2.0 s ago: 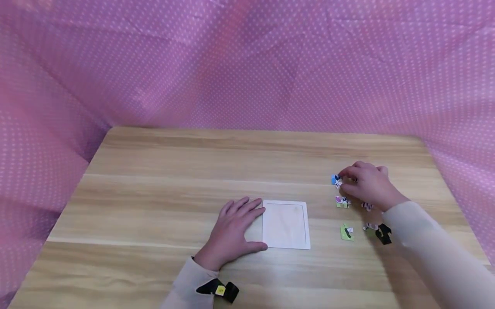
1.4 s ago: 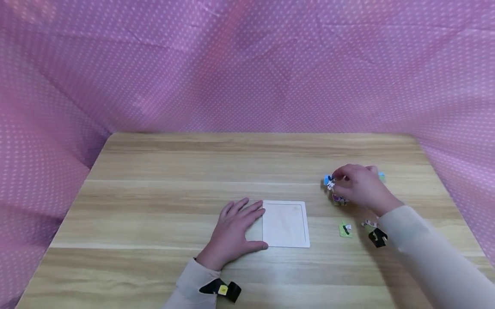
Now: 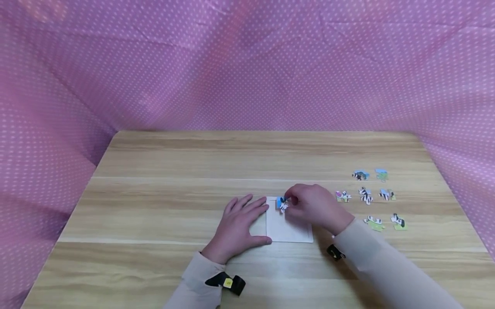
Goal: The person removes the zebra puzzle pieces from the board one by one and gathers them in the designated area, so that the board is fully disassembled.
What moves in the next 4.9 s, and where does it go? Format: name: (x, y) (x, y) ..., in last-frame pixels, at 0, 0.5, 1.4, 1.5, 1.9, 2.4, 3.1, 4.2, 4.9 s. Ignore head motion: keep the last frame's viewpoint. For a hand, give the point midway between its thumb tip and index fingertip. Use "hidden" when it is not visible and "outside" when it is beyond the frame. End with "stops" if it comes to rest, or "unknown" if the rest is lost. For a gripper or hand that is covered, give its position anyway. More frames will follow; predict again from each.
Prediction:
puzzle piece with sky and zebra mane: (360, 176) (360, 176) (360, 176) (360, 176) (359, 175) (357, 174) (361, 177) (333, 185) (288, 202)
right hand: (283, 202) (278, 203) (283, 202) (290, 200) (329, 184) (354, 176) (358, 179) (336, 184) (291, 198)

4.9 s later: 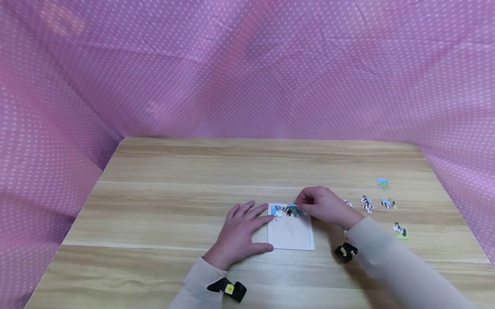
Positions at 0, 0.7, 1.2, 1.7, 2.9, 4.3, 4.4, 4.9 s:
blue and green corner puzzle piece: (383, 183) (383, 183) (383, 183) (383, 183) hidden (382, 185) (381, 185) (364, 187)
right hand: (294, 206) (289, 207) (287, 211) (285, 211) (346, 187) (380, 187) (380, 188) (363, 189)

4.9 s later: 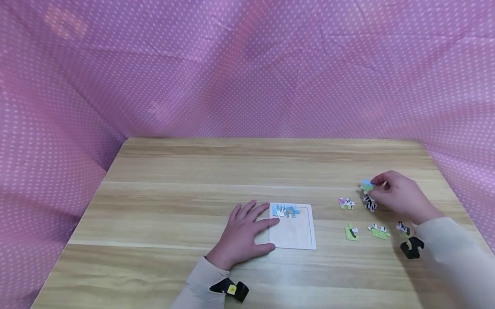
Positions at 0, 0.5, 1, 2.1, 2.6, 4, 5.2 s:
blue and green corner puzzle piece: (367, 185) (336, 200) (311, 208) (303, 212) (304, 212) hidden (302, 211)
right hand: (366, 188) (337, 202) (312, 209) (302, 214) (298, 214) (282, 211) (304, 198)

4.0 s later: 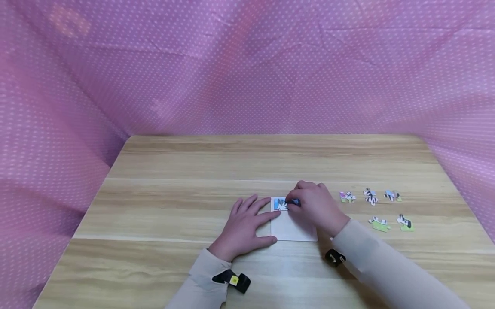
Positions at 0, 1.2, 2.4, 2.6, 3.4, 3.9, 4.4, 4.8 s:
puzzle piece with pink zebra muzzle: (347, 197) hidden (345, 196) (344, 196) (330, 196) (297, 208) (284, 216) (282, 216)
right hand: (283, 204) (304, 191) (342, 198) (343, 198) (328, 199) (297, 210) (285, 216) (283, 217)

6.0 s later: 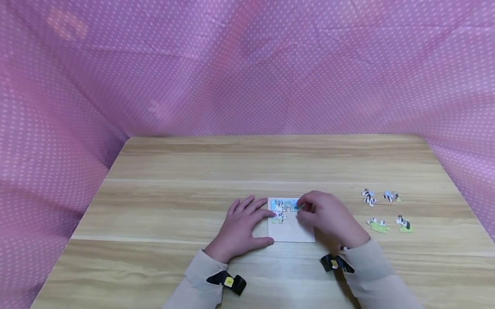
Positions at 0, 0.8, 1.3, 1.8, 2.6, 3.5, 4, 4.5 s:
puzzle piece with striped zebra body: (369, 197) (369, 198) (369, 198) (357, 195) (307, 205) (289, 217) stops
right hand: (294, 211) (367, 194) (368, 199) (356, 199) (309, 207) (290, 217) (284, 217) (285, 217)

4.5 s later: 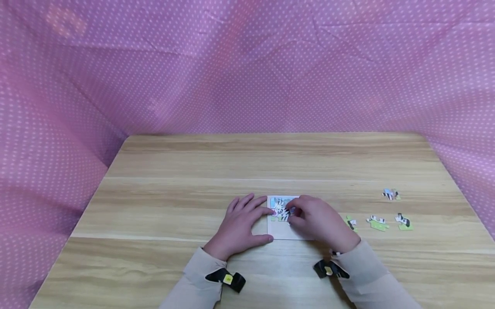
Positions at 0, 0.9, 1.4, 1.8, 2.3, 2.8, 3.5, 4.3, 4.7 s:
puzzle piece with zebra rump and tail: (391, 194) (391, 194) (391, 194) (391, 194) (393, 196) (389, 191) (383, 191) (343, 193) (323, 198)
right hand: (285, 214) (329, 198) (360, 190) (382, 189) (392, 193) (389, 194) (383, 195) (344, 196) (321, 202)

